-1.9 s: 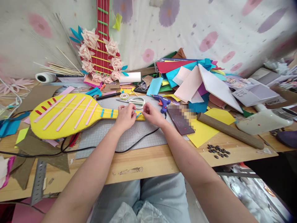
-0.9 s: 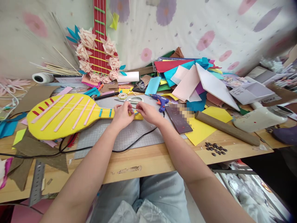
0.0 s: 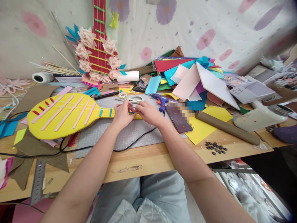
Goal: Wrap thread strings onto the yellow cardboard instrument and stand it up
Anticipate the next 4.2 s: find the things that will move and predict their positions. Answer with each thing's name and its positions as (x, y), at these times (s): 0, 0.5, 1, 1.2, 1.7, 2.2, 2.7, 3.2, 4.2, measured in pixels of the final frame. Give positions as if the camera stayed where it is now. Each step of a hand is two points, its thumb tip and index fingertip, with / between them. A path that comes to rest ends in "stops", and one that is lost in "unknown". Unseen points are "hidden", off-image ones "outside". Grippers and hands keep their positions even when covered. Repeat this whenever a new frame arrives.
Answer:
left hand: (136, 114)/(133, 107) (133, 114)/(133, 108) (132, 114)/(134, 106) (132, 113)/(134, 105) stops
right hand: (135, 112)/(134, 113) (135, 112)/(133, 113) (136, 111)/(133, 109) (136, 110)/(132, 109) (135, 110)/(131, 107) (136, 108)/(133, 105) stops

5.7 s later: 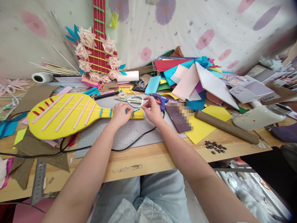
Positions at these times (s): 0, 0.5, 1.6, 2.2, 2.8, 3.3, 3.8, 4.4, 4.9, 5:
thin white thread: (140, 108) (140, 109) (131, 109) hidden hidden hidden hidden hidden hidden hidden
left hand: (132, 110)/(131, 112) (132, 111)/(132, 113) (130, 113)/(129, 105) (129, 111)/(129, 107) (130, 110)/(132, 106) (131, 109)/(133, 110) (132, 111)/(132, 112) stops
right hand: (143, 107)/(144, 101) (143, 106)/(149, 104) (133, 111)/(136, 109) (132, 110)/(133, 108) (134, 109)/(134, 107) (134, 109)/(135, 106) (136, 112)/(134, 107) stops

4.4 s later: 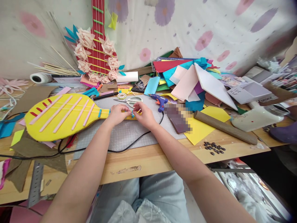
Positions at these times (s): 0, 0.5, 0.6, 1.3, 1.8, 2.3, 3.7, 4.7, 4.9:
right hand: (135, 113)/(133, 108) (133, 114)/(132, 109) (134, 114)/(132, 109) (136, 111)/(135, 107) (142, 109)/(143, 106) (141, 107)/(143, 106) (131, 115)/(137, 102) (138, 113)/(136, 108) (138, 113)/(134, 108)

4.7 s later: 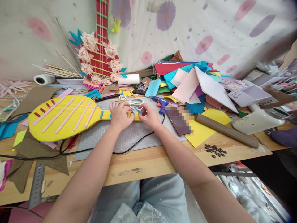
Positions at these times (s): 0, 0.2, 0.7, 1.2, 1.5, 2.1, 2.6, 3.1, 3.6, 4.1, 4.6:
white-handled scissors: (131, 102) (131, 102) (131, 102) (131, 102) (131, 102) (131, 102) (131, 102) (131, 102) (137, 99) (146, 97) (153, 110)
small blue strip: (137, 110) (136, 110) (137, 112) (137, 114) (136, 112) (133, 114) (130, 112) (129, 110) (128, 108) (134, 111) (133, 112)
thin white thread: hidden hidden hidden (96, 111) (96, 111) hidden hidden hidden hidden (104, 109) (104, 109)
left hand: (131, 113)/(132, 114) (135, 113)/(135, 114) (131, 115)/(136, 110) (122, 110)/(127, 110) (121, 109)/(126, 103) (126, 113)/(132, 110) (125, 113)/(130, 105) (124, 107)/(124, 106) (127, 109)/(127, 110) (132, 113)/(132, 112) (131, 113)/(132, 112)
right hand: (140, 115)/(138, 110) (139, 115)/(135, 110) (141, 113)/(137, 113) (143, 113)/(137, 114) (139, 114)/(137, 114) (134, 118)/(136, 116) (130, 118)/(131, 110) (137, 104)/(137, 103) (138, 102)/(139, 101) (140, 104)/(148, 102) (152, 118)/(157, 112)

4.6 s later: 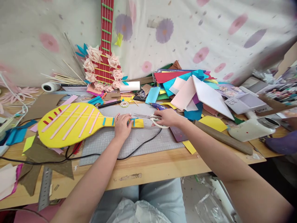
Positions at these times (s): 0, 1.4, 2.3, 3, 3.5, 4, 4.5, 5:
white-handled scissors: (153, 118) (152, 117) (151, 117) (152, 112) (142, 111) stops
small blue strip: (134, 119) (135, 118) (134, 118) (135, 119) (133, 114) (129, 112) (131, 113) (134, 116)
left hand: (132, 120)/(133, 119) (133, 120)/(134, 120) (132, 119)/(134, 120) (132, 119)/(133, 120) (130, 117)/(131, 116) (126, 114)/(127, 115) (128, 117)/(128, 117) (133, 118)/(132, 120)
right hand: (151, 125)/(156, 119) (152, 121)/(158, 117) (150, 122)/(156, 116) (151, 115)/(157, 112) (144, 112)/(145, 107) (136, 114)/(135, 111) (146, 102)/(144, 98) (135, 123)/(135, 111)

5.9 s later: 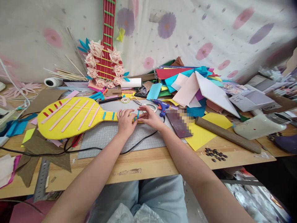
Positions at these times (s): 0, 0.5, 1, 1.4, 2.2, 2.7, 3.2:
thin white thread: hidden hidden hidden (108, 113) (107, 114) (105, 114) (100, 111)
left hand: (137, 119)/(138, 118) (136, 119)/(134, 112) (127, 114)/(125, 107) (82, 108)/(81, 107) (78, 111)/(78, 112) (72, 110)/(71, 111) (51, 109)/(54, 106)
right hand: (138, 120)/(139, 108) (140, 120)/(138, 109) (141, 120)/(137, 110) (139, 120)/(137, 109) (137, 123)/(135, 111) (131, 122)/(132, 110) (125, 116)/(126, 103)

